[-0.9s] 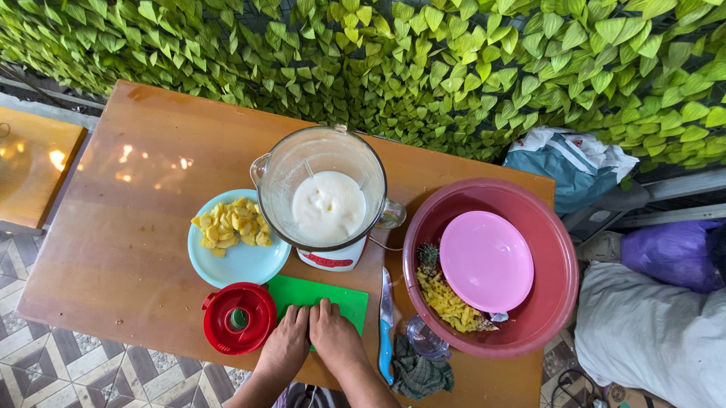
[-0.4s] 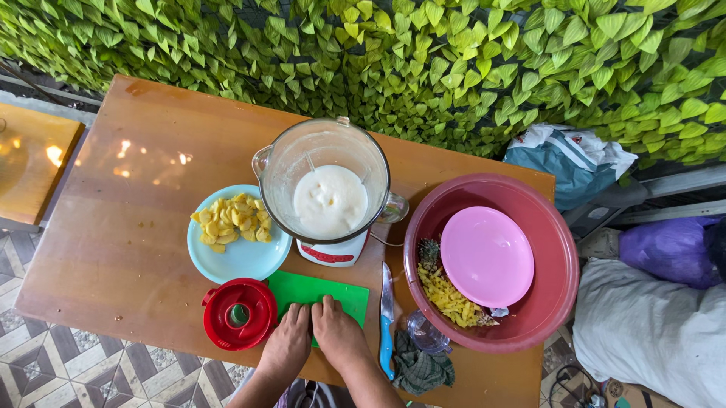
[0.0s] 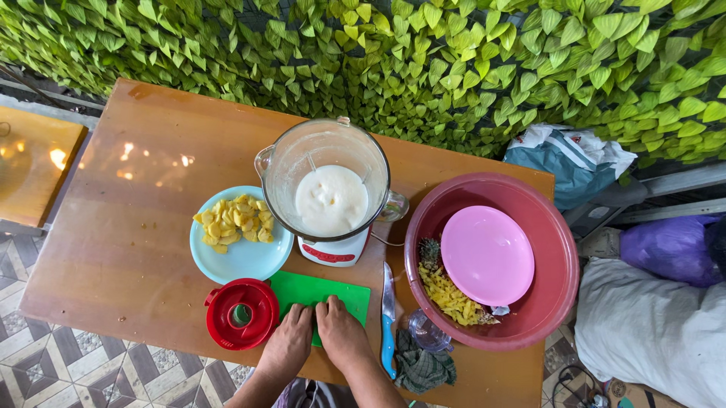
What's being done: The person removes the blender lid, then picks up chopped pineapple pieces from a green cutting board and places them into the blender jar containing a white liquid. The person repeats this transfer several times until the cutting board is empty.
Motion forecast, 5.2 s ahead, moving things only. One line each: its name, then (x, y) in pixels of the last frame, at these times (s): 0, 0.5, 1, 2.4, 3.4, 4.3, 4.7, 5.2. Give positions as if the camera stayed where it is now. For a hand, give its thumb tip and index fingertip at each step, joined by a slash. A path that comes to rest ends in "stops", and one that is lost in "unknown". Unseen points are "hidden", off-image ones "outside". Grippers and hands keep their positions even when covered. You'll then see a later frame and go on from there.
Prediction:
bunch of chopped yellow pineapple pieces: hidden (321, 324) (333, 320) (362, 200) (360, 198) (360, 201) (362, 206) (340, 188)
bunch of chopped yellow pineapple pieces: hidden hidden (301, 306) (290, 189) (276, 218) (276, 225) (276, 225) hidden
left hand: (307, 332)/(310, 316) (308, 329)/(310, 316) (307, 314)/(306, 299) (303, 193)/(302, 181) (306, 198)/(309, 182) (310, 205)/(310, 185) stops
right hand: (327, 322)/(327, 315) (328, 330)/(330, 314) (337, 330)/(343, 316) (364, 210)/(374, 196) (360, 206)/(370, 192) (355, 204)/(362, 195) (347, 207)/(353, 186) (341, 210)/(351, 190)

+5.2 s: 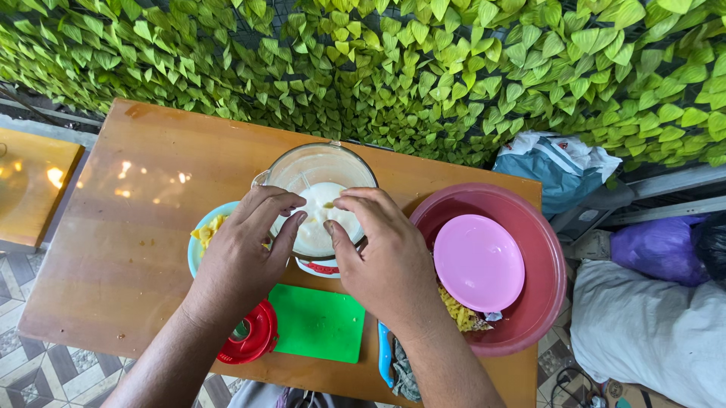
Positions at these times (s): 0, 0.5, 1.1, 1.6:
left hand: (300, 222)/(299, 204) (294, 217)/(293, 191) (297, 340)/(296, 322) (304, 355)/(308, 334)
right hand: (331, 227)/(340, 208) (345, 231)/(351, 205) (323, 347)/(327, 330) (322, 356)/(325, 336)

